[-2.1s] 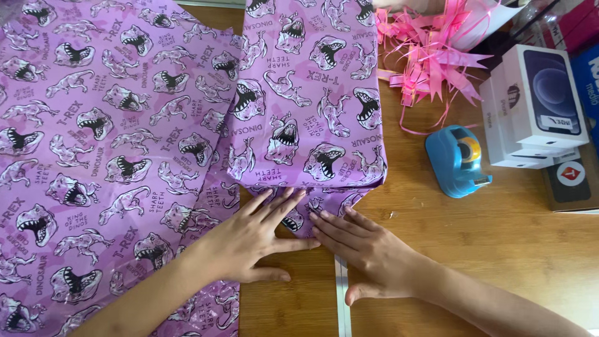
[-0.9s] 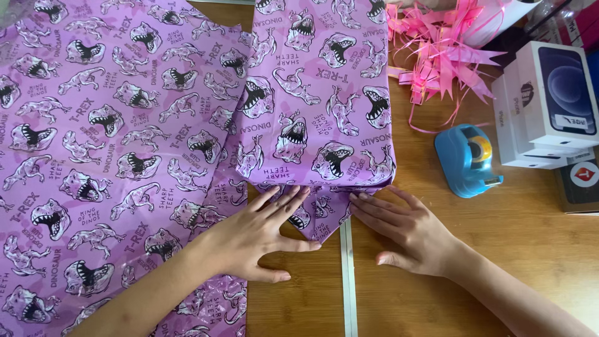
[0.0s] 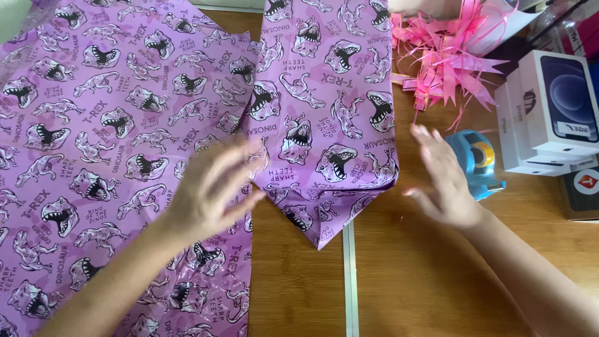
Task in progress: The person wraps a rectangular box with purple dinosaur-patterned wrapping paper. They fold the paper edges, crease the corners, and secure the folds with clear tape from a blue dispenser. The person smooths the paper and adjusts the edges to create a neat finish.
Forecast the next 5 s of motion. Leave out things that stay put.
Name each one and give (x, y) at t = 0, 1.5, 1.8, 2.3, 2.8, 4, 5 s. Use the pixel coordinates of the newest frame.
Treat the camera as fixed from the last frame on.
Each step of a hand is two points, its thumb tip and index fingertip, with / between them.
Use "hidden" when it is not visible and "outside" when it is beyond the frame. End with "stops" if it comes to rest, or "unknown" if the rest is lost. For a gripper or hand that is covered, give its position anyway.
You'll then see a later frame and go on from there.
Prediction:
left hand: (267, 190)/(262, 159) (286, 157)/(327, 184) (293, 170)/(329, 179) (309, 184)/(332, 191) (343, 211)/(337, 191) (322, 201)/(314, 198) (355, 251)/(361, 212)
right hand: (403, 189)/(420, 149) (341, 247)/(320, 238) (338, 252)/(318, 245) (387, 189)/(393, 162) (380, 201)/(353, 160) (364, 191)/(353, 157) (342, 194)/(362, 162)

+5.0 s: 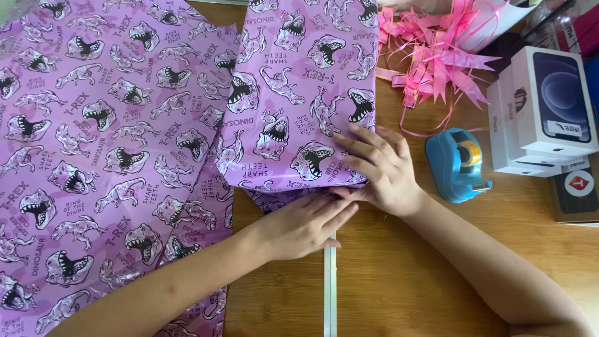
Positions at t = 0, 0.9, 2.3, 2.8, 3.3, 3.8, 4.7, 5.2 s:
left hand: (341, 247)/(349, 208) (312, 201)/(323, 161) (311, 184)/(323, 159) (310, 189)/(320, 159) (265, 237)/(269, 210) (266, 262)/(286, 225) (268, 267)/(289, 233) (269, 214)/(277, 205)
right hand: (329, 189)/(347, 156) (328, 202)/(326, 210) (333, 273)/(340, 213) (312, 307)/(302, 246) (316, 302)/(300, 245) (315, 299)/(299, 242) (303, 292)/(295, 246) (299, 289)/(295, 248)

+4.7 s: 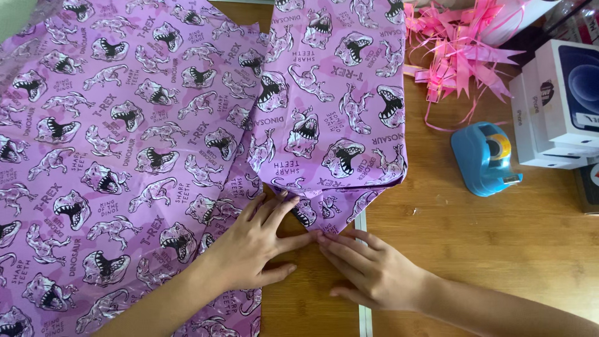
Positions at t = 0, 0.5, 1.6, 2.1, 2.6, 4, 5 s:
left hand: (295, 268)/(314, 233) (297, 215)/(306, 206) (286, 180)/(274, 144) (294, 180)/(276, 144) (308, 179)/(291, 143) (301, 178)/(308, 172) (307, 184)/(312, 182)
right hand: (332, 292)/(324, 246) (329, 289)/(323, 248) (298, 180)/(306, 140) (311, 171)/(307, 138) (323, 177)/(310, 145) (344, 244)/(328, 231) (353, 190)/(353, 187)

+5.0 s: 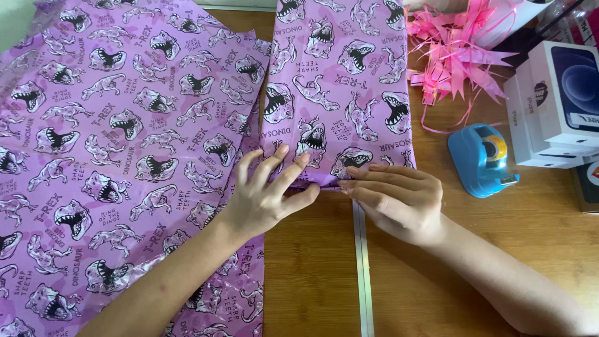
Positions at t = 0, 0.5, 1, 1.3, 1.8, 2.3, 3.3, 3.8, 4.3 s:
box wrapped in purple dinosaur paper: (338, 96) (335, 101) stops
left hand: (309, 187)/(314, 186) (307, 188)/(307, 183) (322, 199)/(322, 194) (335, 201)/(341, 207) (364, 258)/(366, 235) (373, 213)/(372, 199) (349, 215)/(351, 208) (340, 235)/(343, 221) (345, 224)/(353, 207)
right hand: (355, 193)/(355, 190) (374, 172)/(381, 153) (397, 198)/(399, 172) (397, 197)/(403, 174) (408, 197)/(399, 175) (405, 195)/(401, 174) (413, 185)/(401, 173) (410, 188)/(399, 171) (415, 185)/(397, 172)

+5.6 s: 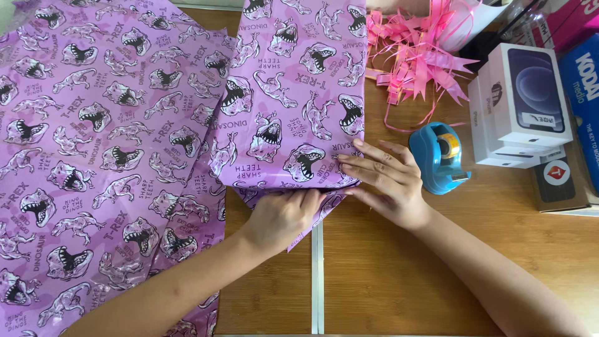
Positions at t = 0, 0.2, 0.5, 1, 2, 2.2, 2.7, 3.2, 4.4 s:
box wrapped in purple dinosaur paper: (294, 94) (294, 93) (296, 92) (291, 95) (295, 95) (294, 95) (296, 94) (296, 114) (301, 71)
left hand: (320, 194)/(309, 198) (313, 199)/(300, 203) (312, 217)/(314, 208) (313, 237)/(334, 214) (253, 213)/(271, 209) (240, 205)/(259, 193) (262, 202)/(268, 198) (282, 229)/(282, 223) (285, 188)/(280, 187)
right hand: (344, 193)/(344, 167) (340, 188)/(345, 169) (336, 185)/(349, 169) (322, 194)/(340, 167) (320, 192)/(341, 165) (321, 192)/(342, 166) (321, 193)/(342, 167) (337, 207)/(359, 192) (365, 161)/(352, 159)

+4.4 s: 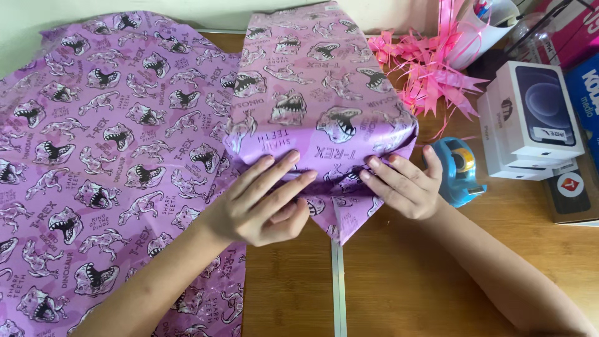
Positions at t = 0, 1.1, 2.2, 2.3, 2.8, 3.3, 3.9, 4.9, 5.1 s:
box wrapped in purple dinosaur paper: (314, 94) (313, 91) (315, 93) (314, 93) (314, 94) (313, 97) (315, 101) (309, 113) (310, 113)
left hand: (301, 201)/(297, 200) (292, 182)/(309, 174) (289, 192)/(289, 188) (290, 189)/(288, 185) (291, 189)/(290, 188) (294, 189)/(288, 187) (296, 197)/(296, 194) (312, 208)/(320, 200) (314, 206)/(319, 198)
right hand: (375, 175)/(362, 172) (374, 174)/(353, 158) (365, 185)/(366, 191) (360, 187)/(362, 182) (348, 190)/(364, 151) (343, 191)/(357, 174) (333, 209)/(342, 188) (338, 206)/(331, 203) (340, 201)/(332, 202)

